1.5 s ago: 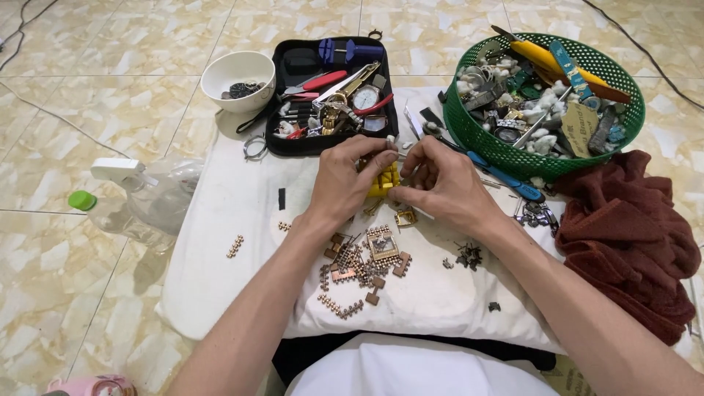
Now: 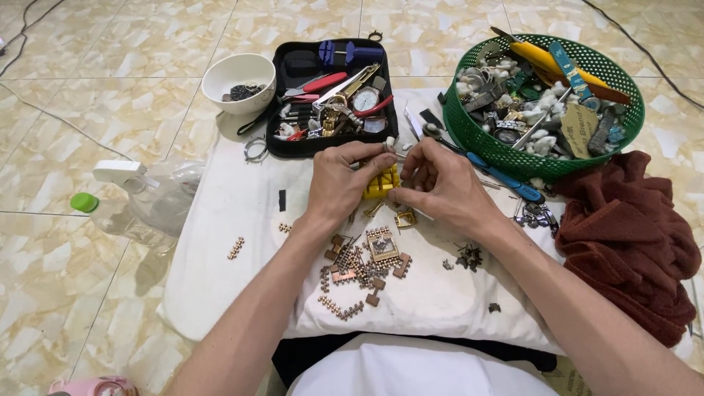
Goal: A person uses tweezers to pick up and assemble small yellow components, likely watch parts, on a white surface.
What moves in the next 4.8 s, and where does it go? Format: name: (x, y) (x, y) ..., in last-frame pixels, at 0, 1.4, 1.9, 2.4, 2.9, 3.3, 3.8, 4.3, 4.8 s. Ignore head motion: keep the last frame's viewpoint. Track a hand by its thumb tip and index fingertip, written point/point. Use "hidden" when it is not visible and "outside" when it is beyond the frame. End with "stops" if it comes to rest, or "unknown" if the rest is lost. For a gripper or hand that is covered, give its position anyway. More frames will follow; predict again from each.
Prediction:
left hand: (394, 158)/(392, 148) (395, 161)/(396, 149) (393, 159)/(392, 147) (394, 161)/(394, 150) (394, 160)/(395, 148) (382, 142)/(387, 140) (391, 153)/(390, 150) (383, 144)/(382, 150) (380, 135)/(383, 136)
right hand: (393, 197)/(408, 174) (395, 197)/(408, 175) (395, 198)/(406, 172) (395, 197)/(406, 173) (395, 196)/(407, 173) (405, 186)/(407, 167) (402, 179)/(405, 166) (401, 173)/(405, 167) (388, 206)/(392, 154)

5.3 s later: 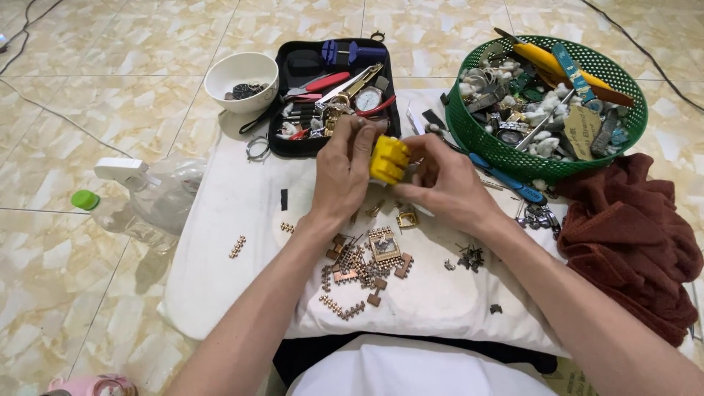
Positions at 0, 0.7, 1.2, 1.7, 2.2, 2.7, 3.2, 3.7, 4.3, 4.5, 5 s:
yellow slotted watch band holder block: (388, 160) (383, 163) (382, 173) (378, 177) stops
left hand: (370, 123)/(379, 130) (366, 127)/(369, 138) (365, 136)/(366, 147) (357, 141)/(361, 151) (370, 135)/(373, 125) (395, 161)/(398, 150) (395, 160)/(401, 154) (390, 156)/(391, 152) stops
right hand: (395, 194)/(403, 146) (409, 196)/(398, 148) (417, 178)/(409, 151) (415, 176)/(411, 153) (412, 169)/(414, 149) (407, 155)/(417, 137) (407, 160)/(416, 138) (408, 165)/(416, 143) (403, 163)/(411, 148) (402, 164)/(410, 149) (404, 161)/(401, 150)

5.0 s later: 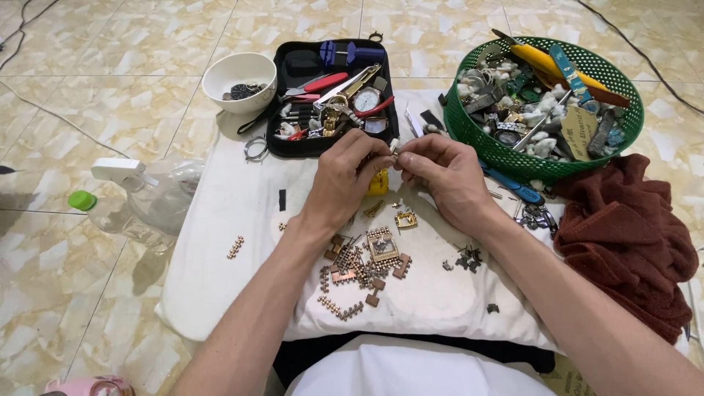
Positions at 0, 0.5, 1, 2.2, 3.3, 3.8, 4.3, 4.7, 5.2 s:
small metal watch band link: (395, 156) (396, 158) (396, 162) (392, 164) (392, 167) (391, 166) (392, 165) (393, 165) (399, 172)
left hand: (392, 156)/(389, 154) (392, 159)/(397, 150) (392, 163)/(392, 158) (382, 145)/(381, 131) (387, 143)/(385, 130) (386, 143)/(384, 129) (388, 147)/(387, 133) (389, 149)/(391, 136) (380, 138)/(386, 126)
right hand: (403, 161)/(400, 150) (398, 167)/(405, 152) (399, 169)/(411, 153) (399, 172)/(419, 155) (399, 176)/(415, 163) (399, 177)/(415, 162) (399, 177)/(418, 164) (401, 177)/(422, 161) (403, 180)/(412, 163)

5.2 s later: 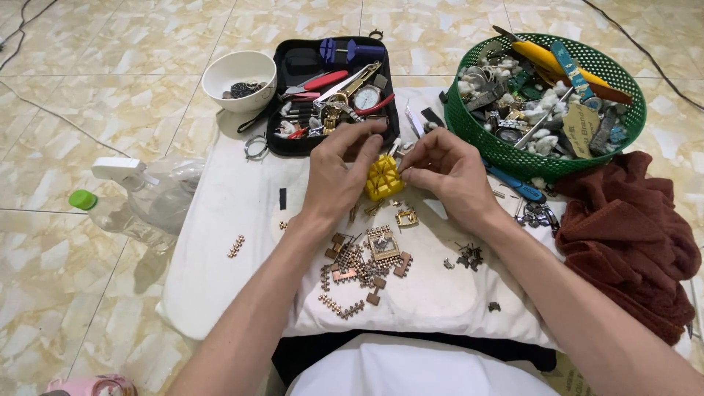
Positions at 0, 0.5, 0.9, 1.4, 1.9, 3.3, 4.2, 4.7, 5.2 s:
left hand: (379, 137)/(385, 125) (392, 156)/(397, 142) (390, 155)/(397, 141) (391, 154)/(398, 139) (391, 154)/(398, 140) (391, 155)/(396, 141) (387, 193)/(388, 165) (391, 190)/(389, 167) (389, 184)/(390, 169)
right hand: (403, 179)/(412, 162) (403, 183)/(411, 165) (406, 181)/(407, 165) (410, 178)/(407, 165) (408, 187)/(409, 167) (408, 179)/(400, 172) (412, 182)/(411, 169) (413, 187)/(410, 179) (413, 188)/(413, 177)

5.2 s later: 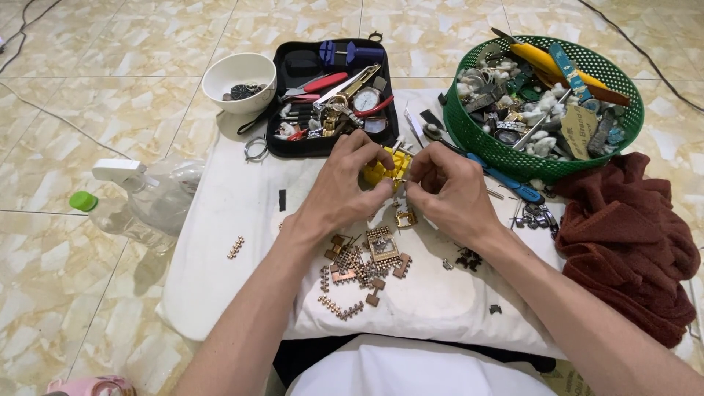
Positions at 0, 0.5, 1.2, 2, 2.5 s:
left hand: (389, 185)/(389, 169) (386, 184)/(388, 170) (396, 176)/(389, 168) (397, 174)/(389, 169) (378, 172)/(388, 169)

